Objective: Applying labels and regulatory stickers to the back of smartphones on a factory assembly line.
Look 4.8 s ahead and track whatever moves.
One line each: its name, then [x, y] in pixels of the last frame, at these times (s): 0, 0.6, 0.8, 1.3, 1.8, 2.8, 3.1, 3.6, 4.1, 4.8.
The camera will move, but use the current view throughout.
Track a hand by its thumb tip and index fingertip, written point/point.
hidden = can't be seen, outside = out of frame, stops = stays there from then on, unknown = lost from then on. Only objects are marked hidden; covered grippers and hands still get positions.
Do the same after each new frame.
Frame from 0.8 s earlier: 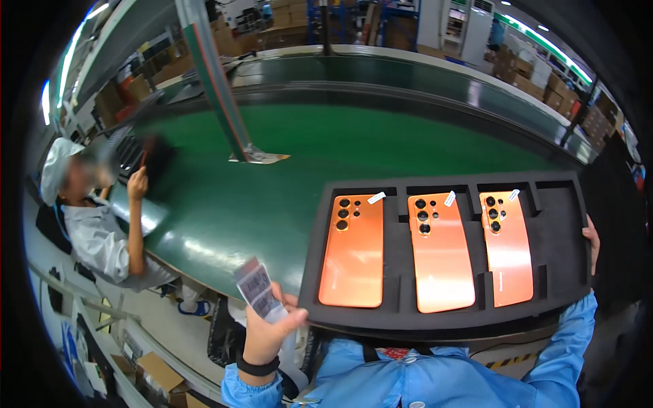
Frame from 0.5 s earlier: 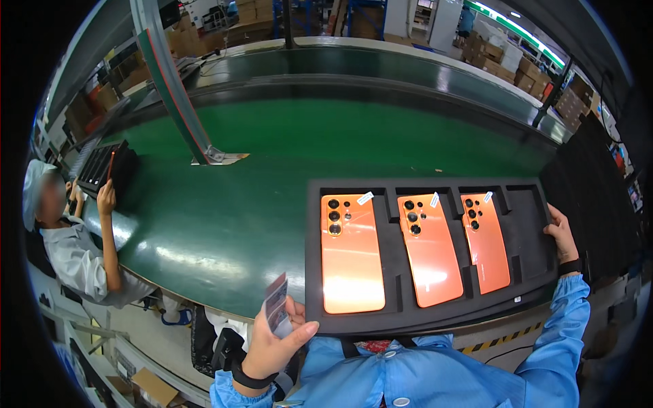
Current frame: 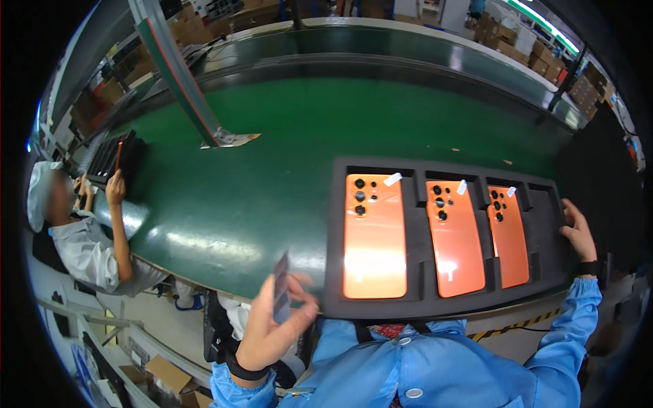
white label backing strip: [281, 291] [315, 336] [324, 341] [319, 336] [218, 316] [322, 199] [403, 192] [413, 207] [364, 326] [339, 349]
printed regulatory sticker: [281, 271] [308, 318] [315, 324] [317, 324] [442, 341] [525, 214] [490, 192] [475, 183] [449, 182] [381, 252]
left hand: [318, 313]/[306, 296] [330, 351]/[341, 311] [328, 337]/[351, 310] [304, 314]/[340, 303] [186, 293]/[237, 277] [307, 205]/[331, 192] [392, 193]/[404, 192] [399, 193]/[399, 187] [365, 332]/[375, 319] [383, 392]/[381, 384]
right hand: [564, 232]/[563, 202] [340, 338]/[328, 318] [343, 339]/[332, 325] [350, 342]/[339, 330] [448, 336]/[455, 333] [527, 223]/[543, 206] [493, 203]/[505, 187] [478, 193]/[486, 183] [459, 184]/[454, 182] [381, 244]/[383, 242]

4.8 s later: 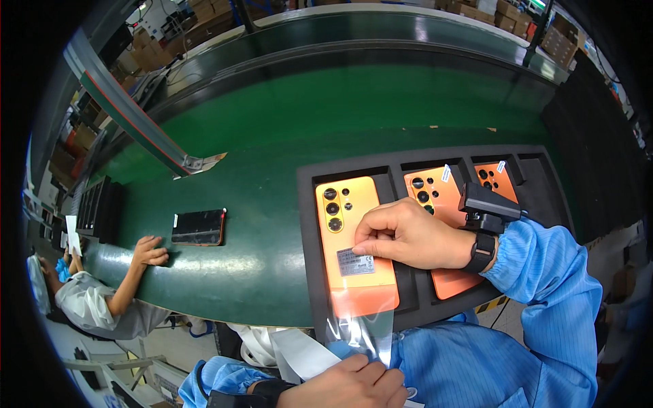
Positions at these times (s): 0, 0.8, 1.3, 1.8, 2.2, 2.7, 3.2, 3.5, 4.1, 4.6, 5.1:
white label backing strip: [332, 369] [330, 365] [331, 366] [360, 363] [359, 177] [310, 132] [233, 296] [238, 311] [256, 346] [166, 356] [211, 366]
printed regulatory sticker: hidden hidden hidden hidden hidden [326, 113] [223, 269] [233, 292] [256, 338] [209, 333] [261, 375]
left hand: [384, 407]/[381, 400] [381, 400]/[379, 391] [382, 402]/[378, 394] [359, 377]/[369, 361] [335, 193]/[337, 173] [322, 154]/[319, 128] [257, 299]/[273, 267] [269, 326]/[285, 309] [282, 343]/[299, 346] [173, 358]/[174, 324] [253, 373]/[228, 359]
right hand: [359, 250]/[361, 245] [356, 248]/[359, 243] [359, 249]/[361, 243] [336, 242]/[344, 197] [411, 110]/[411, 104] [382, 202]/[369, 194] [264, 294]/[220, 251] [270, 336]/[227, 311] [265, 340]/[254, 330] [243, 340]/[214, 337] [259, 366]/[238, 350]

